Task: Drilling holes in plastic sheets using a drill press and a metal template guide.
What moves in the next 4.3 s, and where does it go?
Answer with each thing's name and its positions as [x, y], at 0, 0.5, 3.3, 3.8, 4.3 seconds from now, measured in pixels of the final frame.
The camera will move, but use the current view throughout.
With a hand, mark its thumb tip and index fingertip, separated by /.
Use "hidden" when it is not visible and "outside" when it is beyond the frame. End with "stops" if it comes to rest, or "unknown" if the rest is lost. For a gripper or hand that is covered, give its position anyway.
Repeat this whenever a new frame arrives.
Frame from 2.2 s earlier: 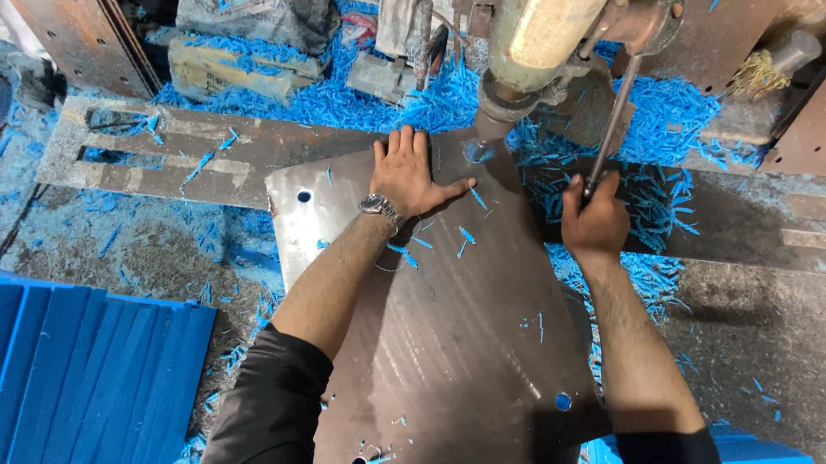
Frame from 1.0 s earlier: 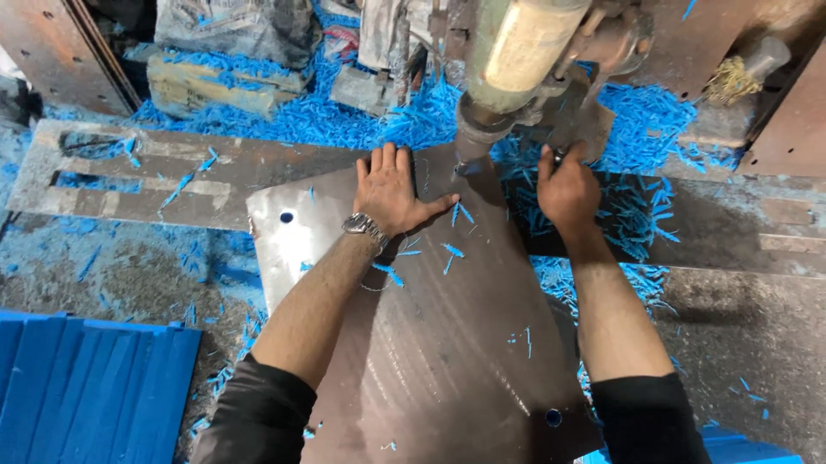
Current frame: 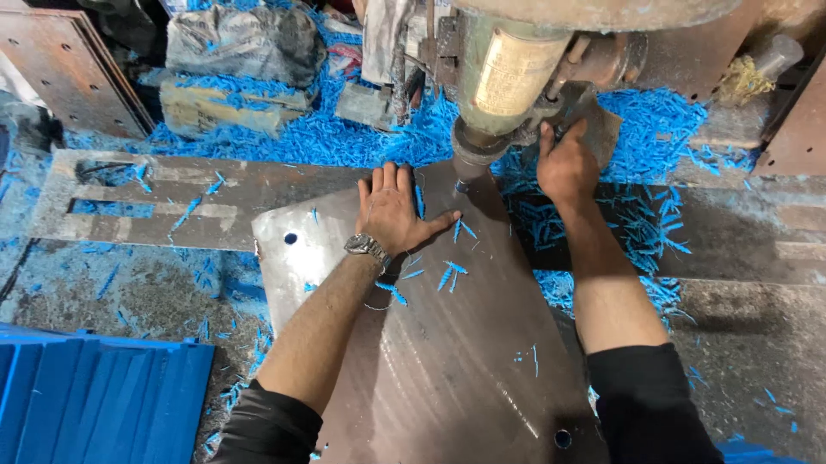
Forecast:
brown metal template plate: [423, 338] [424, 333] [434, 341] [420, 340] [432, 412]
drill press feed handle: [570, 113] [573, 106] [590, 194] stops
left hand: [455, 220]/[407, 168] [454, 219]/[408, 169] [326, 214]/[305, 205] [256, 261]/[229, 266] [250, 451]/outside
right hand: [546, 129]/[583, 124] [550, 124]/[588, 108] unknown

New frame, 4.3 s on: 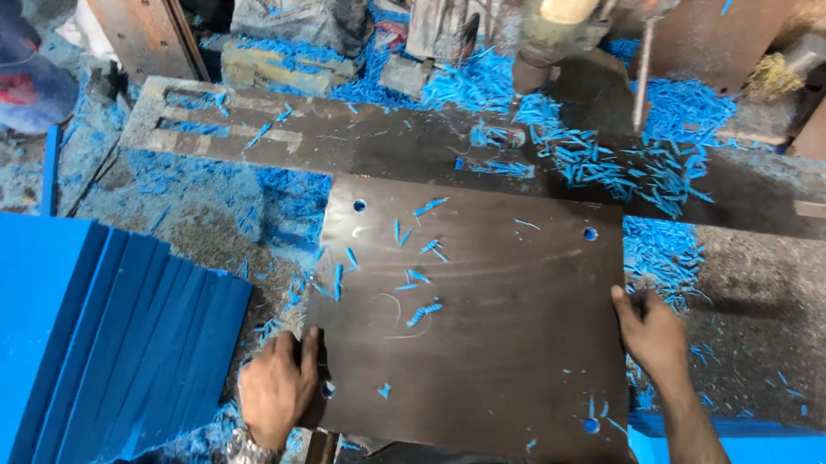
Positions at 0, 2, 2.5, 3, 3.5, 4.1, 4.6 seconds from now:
brown metal template plate: [471, 316] outside outside [712, 287] [722, 276] stops
blue plastic sheet: hidden [459, 345] [446, 290] [437, 308] [435, 308] [540, 366] outside
left hand: [309, 332]/[290, 355] [577, 346]/[582, 315] [319, 257]/[296, 246] [320, 286]/[298, 275] [303, 295]/[297, 298] [388, 309]/[385, 282] [683, 463]/[639, 421]
right hand: [616, 296]/[631, 310] outside outside [771, 246]/[769, 257] [671, 298]/[643, 326] outside outside

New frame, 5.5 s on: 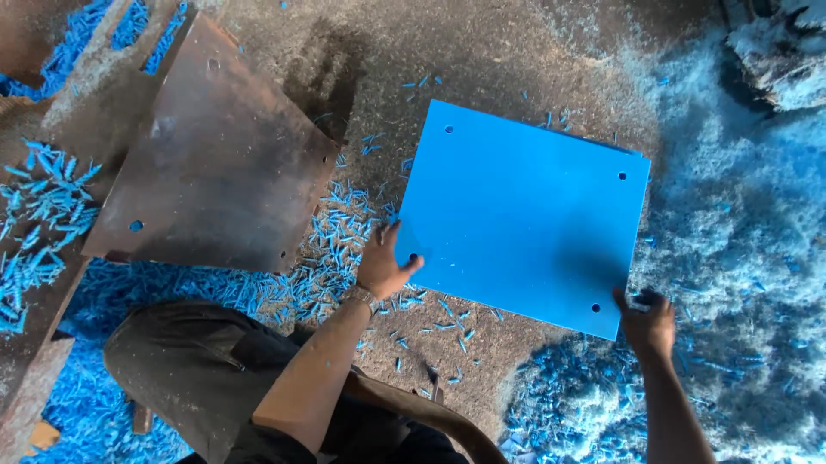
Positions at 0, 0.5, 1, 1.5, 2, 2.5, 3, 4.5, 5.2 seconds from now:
blue plastic sheet: [523, 217] [519, 209] [503, 198] stops
left hand: [422, 256]/[403, 216] [394, 274]/[400, 219] [315, 300]/[297, 272] outside outside outside outside outside outside
right hand: [601, 295]/[630, 291] [583, 331]/[616, 296] [547, 274]/[567, 247] [213, 440]/[196, 422] outside outside outside [227, 346]/[226, 318] [201, 358]/[215, 334]

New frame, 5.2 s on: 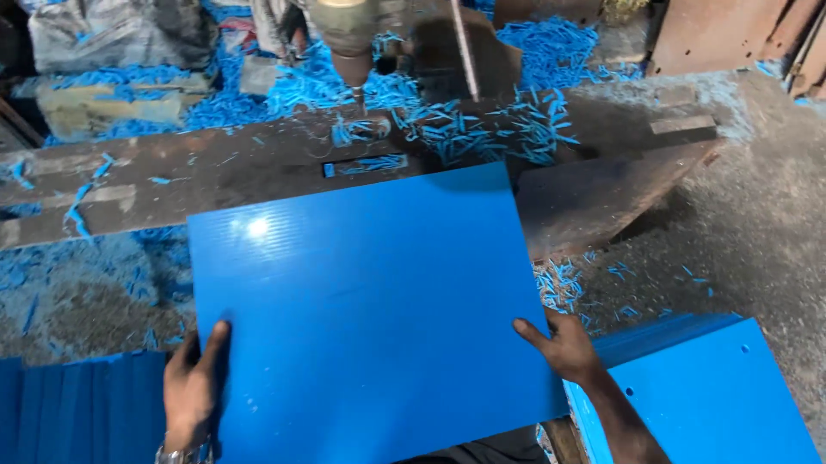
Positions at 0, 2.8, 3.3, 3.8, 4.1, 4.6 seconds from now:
brown metal template plate: [607, 196] [441, 304] [377, 339] [381, 345] [380, 346] [372, 342]
blue plastic sheet: [374, 322] [54, 429] hidden hidden hidden hidden
left hand: [222, 333]/[205, 335] [211, 400]/[210, 392] [181, 414]/[184, 406] [194, 420]/[185, 418] [202, 418]/[184, 431] [204, 400]/[195, 398]
right hand: [517, 328]/[520, 318] [619, 259]/[628, 254] [526, 271]/[527, 272] [533, 271]/[537, 271] [533, 279]/[538, 276] [524, 280]/[530, 273]

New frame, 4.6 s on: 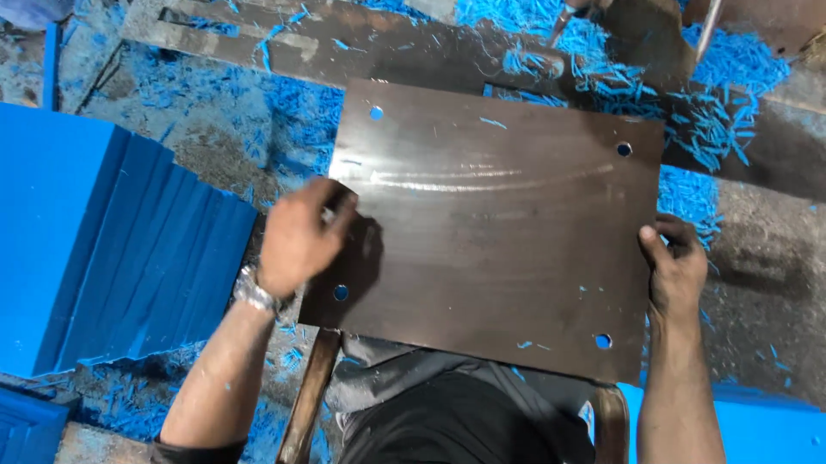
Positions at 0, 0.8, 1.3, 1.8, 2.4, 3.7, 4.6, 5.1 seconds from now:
brown metal template plate: [488, 226] [470, 216] [475, 205] [460, 213] [454, 193] [452, 166] stops
left hand: [348, 202]/[339, 198] [343, 188]/[322, 153] [338, 182]/[326, 197] [320, 200]/[310, 207] [308, 208]/[312, 216] [320, 185]/[311, 194] [521, 69]/[483, 14] [522, 71]/[482, 18]
right hand: [646, 234]/[655, 230] [628, 242]/[640, 207] [630, 240]/[626, 259] [613, 234]/[619, 251] [601, 167]/[620, 189] [628, 167]/[626, 191] [720, 48]/[748, 72] unknown

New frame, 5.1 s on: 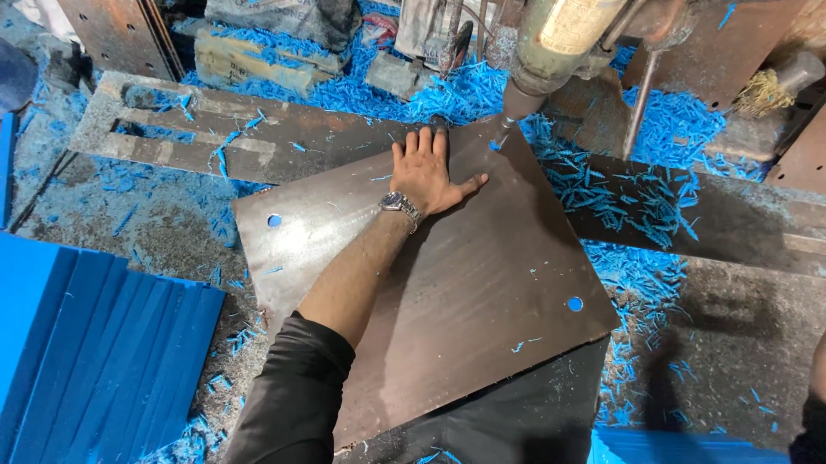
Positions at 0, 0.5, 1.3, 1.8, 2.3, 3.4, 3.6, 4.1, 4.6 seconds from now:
drill press feed handle: [640, 106] [741, 95] [710, 131] [698, 135] [690, 133] [679, 131] [678, 129] [672, 131] [668, 137]

